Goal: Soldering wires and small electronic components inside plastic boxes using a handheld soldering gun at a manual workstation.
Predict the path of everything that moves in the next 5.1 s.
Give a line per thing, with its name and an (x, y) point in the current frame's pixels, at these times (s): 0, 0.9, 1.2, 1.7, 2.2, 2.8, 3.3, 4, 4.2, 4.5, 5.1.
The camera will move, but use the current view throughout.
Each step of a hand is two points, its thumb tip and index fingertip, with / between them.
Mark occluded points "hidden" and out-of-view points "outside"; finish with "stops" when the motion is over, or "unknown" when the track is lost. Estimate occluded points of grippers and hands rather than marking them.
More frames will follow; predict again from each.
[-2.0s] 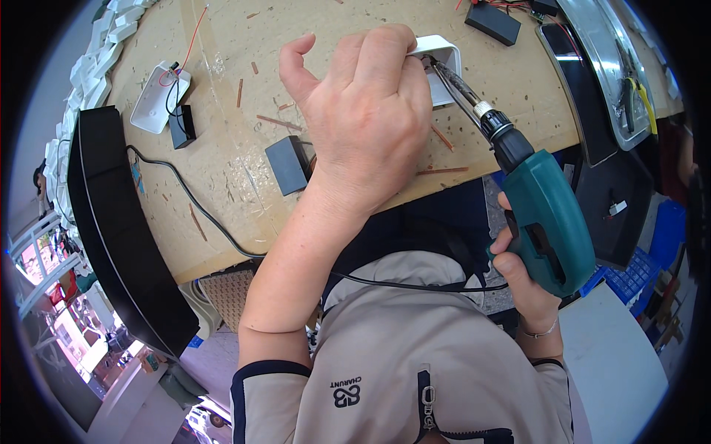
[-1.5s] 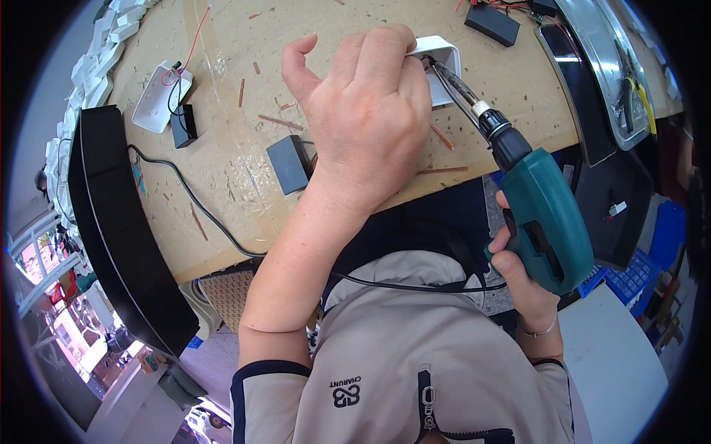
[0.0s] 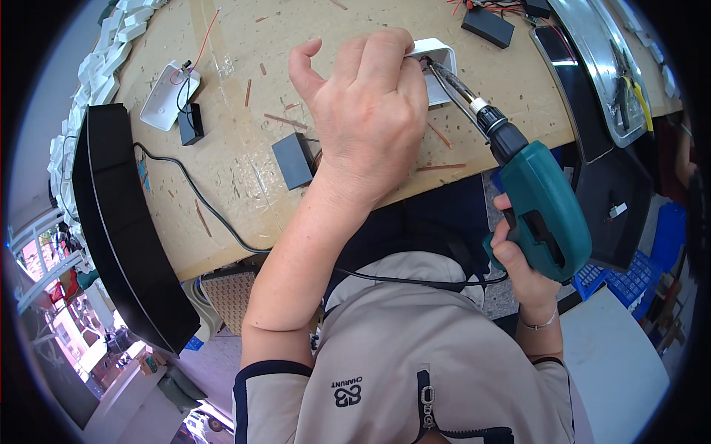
teal soldering gun: (537, 200) (536, 196) (535, 198) (546, 216) (566, 226) (577, 226) (580, 229) (583, 229) (599, 227) (615, 226) (607, 196)
white plastic case with wired board and battery: hidden (434, 69) (433, 69) (433, 69) (430, 69) (410, 78) (241, 48) (165, 160) (146, 184) stops
black battery with wired green circuit board: hidden hidden hidden hidden hidden hidden outside outside outside outside (336, 129)
right hand: (489, 248)/(514, 190) (488, 244)/(509, 209) (489, 245)/(506, 215) (496, 265)/(518, 203) (516, 271)/(528, 205) (535, 269)/(551, 201) (539, 273)/(564, 195) (543, 271)/(568, 196) (564, 278)/(569, 188) (587, 270)/(587, 190) (585, 238)/(578, 165)

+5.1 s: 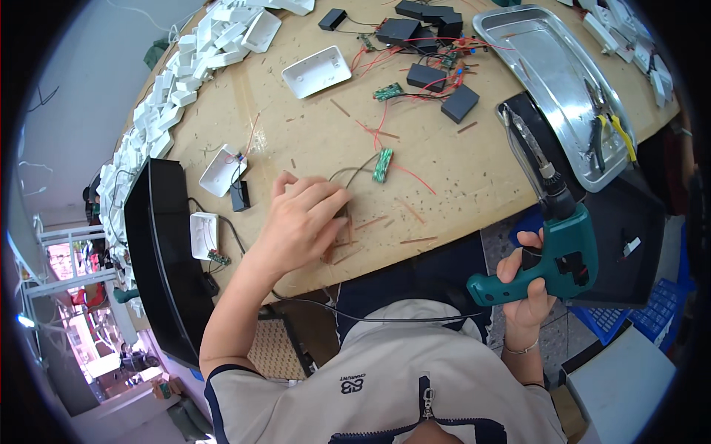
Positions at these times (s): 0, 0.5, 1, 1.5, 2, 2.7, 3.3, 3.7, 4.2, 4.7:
teal soldering gun: (567, 244) (566, 241) (565, 256) (561, 254) (517, 192) (515, 178) (534, 289) (518, 289) (514, 271) (509, 263)
white plastic case: (315, 72) (329, 68) (447, 157) (421, 153) (421, 153) (422, 156) (438, 151) stops
black battery with wired green circuit board: (339, 216) (320, 210) (320, 210) (320, 210) (300, 222) (330, 229) (327, 221) stops
left hand: (335, 222)/(345, 195) (313, 60)/(315, 49) (437, 148)/(444, 132) (402, 208)/(415, 199) (385, 223)/(392, 214) (429, 206)/(435, 199) (423, 168)/(422, 166) (436, 148)/(429, 152) (442, 148)/(433, 151) (436, 151)/(429, 155)
right hand: (541, 285)/(541, 221) (539, 286)/(538, 216) (536, 306)/(536, 232) (533, 302)/(531, 228) (510, 229)/(491, 173) (513, 208)/(491, 160) (492, 322)/(519, 263) (469, 320)/(499, 273) (465, 305)/(485, 267) (462, 295)/(480, 269)

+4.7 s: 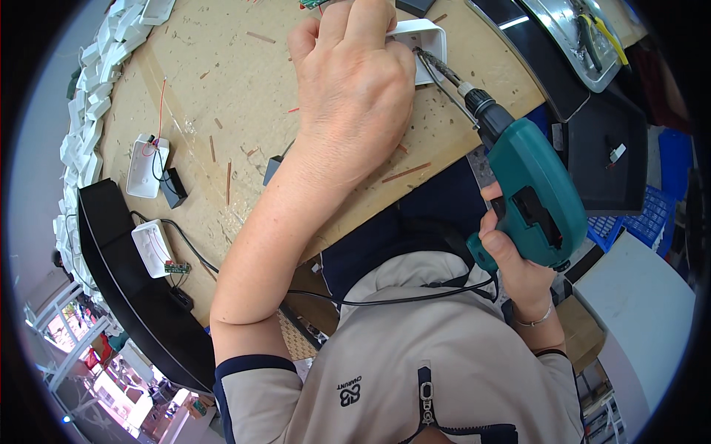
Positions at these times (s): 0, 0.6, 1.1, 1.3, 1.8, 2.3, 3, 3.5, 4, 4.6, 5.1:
teal soldering gun: (533, 183) (533, 181) (531, 180) (531, 182) (534, 185) (540, 194) (581, 211) (579, 196) (578, 166) (541, 88) (516, 70)
white plastic case: (419, 49) (425, 49) (420, 48) (421, 48) (424, 48) (426, 48) (389, 55) stops
black battery with wired green circuit board: (272, 170) (277, 167) (271, 170) (272, 170) (274, 168) (277, 166) (293, 173) (300, 176) (291, 174) (274, 169) (277, 170)
left hand: (410, 45)/(401, 54) (414, 35)/(408, 43) (412, 33)/(408, 39) (415, 34)/(413, 38) (413, 34)/(415, 38) (408, 29)/(412, 27) (360, 60)/(360, 45) (303, 113)/(301, 100) (373, 133)/(389, 114) (401, 101)/(411, 86) (399, 94)/(403, 83)
right hand: (482, 233)/(498, 195) (482, 237)/(499, 201) (479, 239)/(504, 179) (479, 239)/(505, 176) (478, 244)/(507, 176) (482, 255)/(511, 185) (532, 261)/(558, 178) (534, 245)/(558, 164) (554, 227)/(542, 136) (547, 126)/(495, 69) (523, 81)/(473, 51)

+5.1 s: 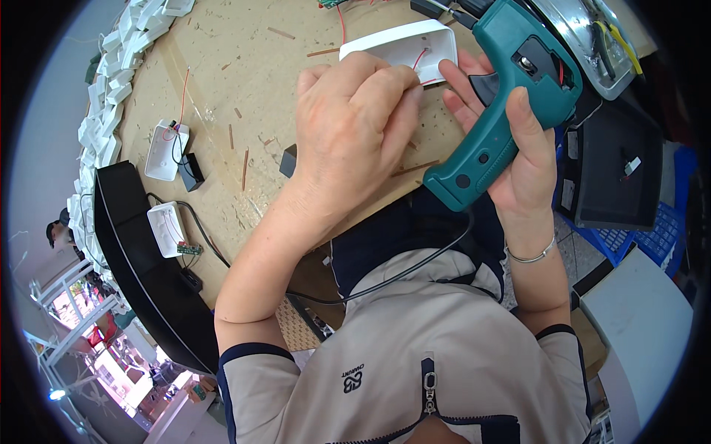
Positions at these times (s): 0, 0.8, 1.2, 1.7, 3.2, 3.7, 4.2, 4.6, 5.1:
teal soldering gun: (522, 72) (519, 74) (577, 115) (568, 211) (542, 174) (541, 175) (542, 177) (545, 180) (545, 184)
white plastic case: (402, 52) (422, 52) (424, 52) stops
black battery with wired green circuit board: (289, 161) (304, 150) stops
left hand: (408, 94)/(411, 82) (413, 61)/(411, 58) (408, 58)/(403, 61) (403, 59)/(406, 52) stops
right hand: (527, 83)/(482, 53) (521, 86)/(484, 52) (564, 155)/(531, 90) (523, 261)/(536, 187) (493, 225)/(513, 188) (493, 228)/(514, 184) (493, 228)/(517, 183) (493, 228)/(518, 191) (498, 234)/(520, 187)

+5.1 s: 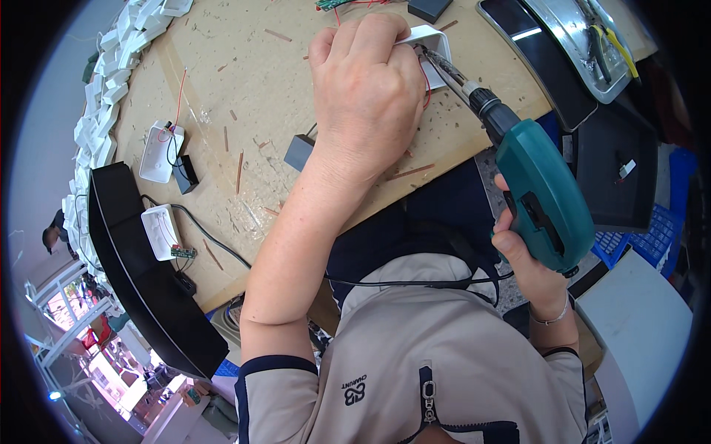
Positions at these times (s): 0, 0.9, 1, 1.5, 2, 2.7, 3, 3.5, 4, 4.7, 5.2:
teal soldering gun: (540, 186) (592, 212) (596, 210) (583, 193) (578, 181) (550, 148) (528, 157) (560, 217) (596, 146) (546, 94) (451, 128)
white plastic case with wired board and battery: (161, 232) (161, 232) (161, 232) (161, 232) (175, 242) (196, 359) (288, 317) hidden hidden hidden hidden
white plastic case: (424, 55) (407, 65) (376, 76) (119, 230) (165, 218) (189, 367) (271, 325) hidden hidden hidden hidden
black battery with wired green circuit board: (299, 152) (296, 159) (275, 173) (172, 272) (199, 269) (262, 357) hidden hidden hidden hidden hidden
large black plastic tray: (139, 274) (139, 274) (139, 274) (139, 274) (139, 274) (139, 274) (139, 274) (139, 274) (139, 274) (185, 312) (245, 418)
left hand: (402, 62)/(404, 56) (394, 98)/(375, 43) (359, 93)/(336, 50) (118, 247)/(116, 234) (166, 232)/(151, 227) (187, 375)/(172, 355) (279, 334)/(269, 317) (334, 282)/(325, 281) (238, 366)/(221, 351) (200, 364)/(198, 354) (323, 434)/(313, 424)
right hand: (493, 237)/(515, 190) (553, 249)/(569, 177) (555, 247)/(570, 176) (541, 230)/(552, 157) (535, 220)/(544, 147) (521, 202)/(512, 115) (504, 216)/(492, 120) (520, 267)/(518, 168) (571, 196)/(542, 117) (538, 149)/(500, 67) (453, 200)/(395, 100)

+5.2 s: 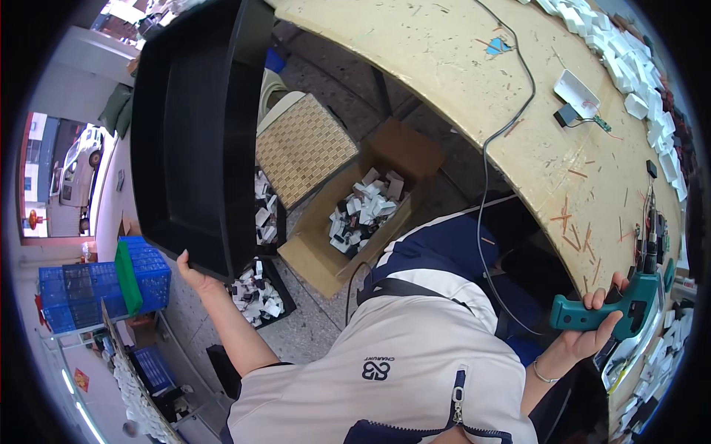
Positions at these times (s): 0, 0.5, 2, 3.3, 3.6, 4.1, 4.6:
teal soldering gun: (633, 305) (636, 333) (616, 337) (626, 329) (626, 332) (614, 344) (614, 350)
large black plastic tray: (200, 133) (272, 126) hidden hidden hidden hidden hidden
white plastic case: hidden hidden (631, 75) (613, 225) (611, 242) stops
black battery with wired green circuit board: (636, 277) (636, 277) (636, 277) (636, 277) (636, 277) (636, 277) (651, 235)
left hand: (184, 249)/(192, 229) (257, 194)/(262, 188) (642, 84)/(629, 62) (623, 214)/(617, 201) (610, 238)/(611, 222) (630, 236)/(636, 221) (649, 201)/(653, 194)
right hand: (620, 315)/(628, 281) (620, 344)/(630, 311) (607, 340)/(610, 318) (617, 335)/(624, 308) (617, 337)/(623, 311) (606, 348)/(612, 323) (605, 354)/(612, 328)

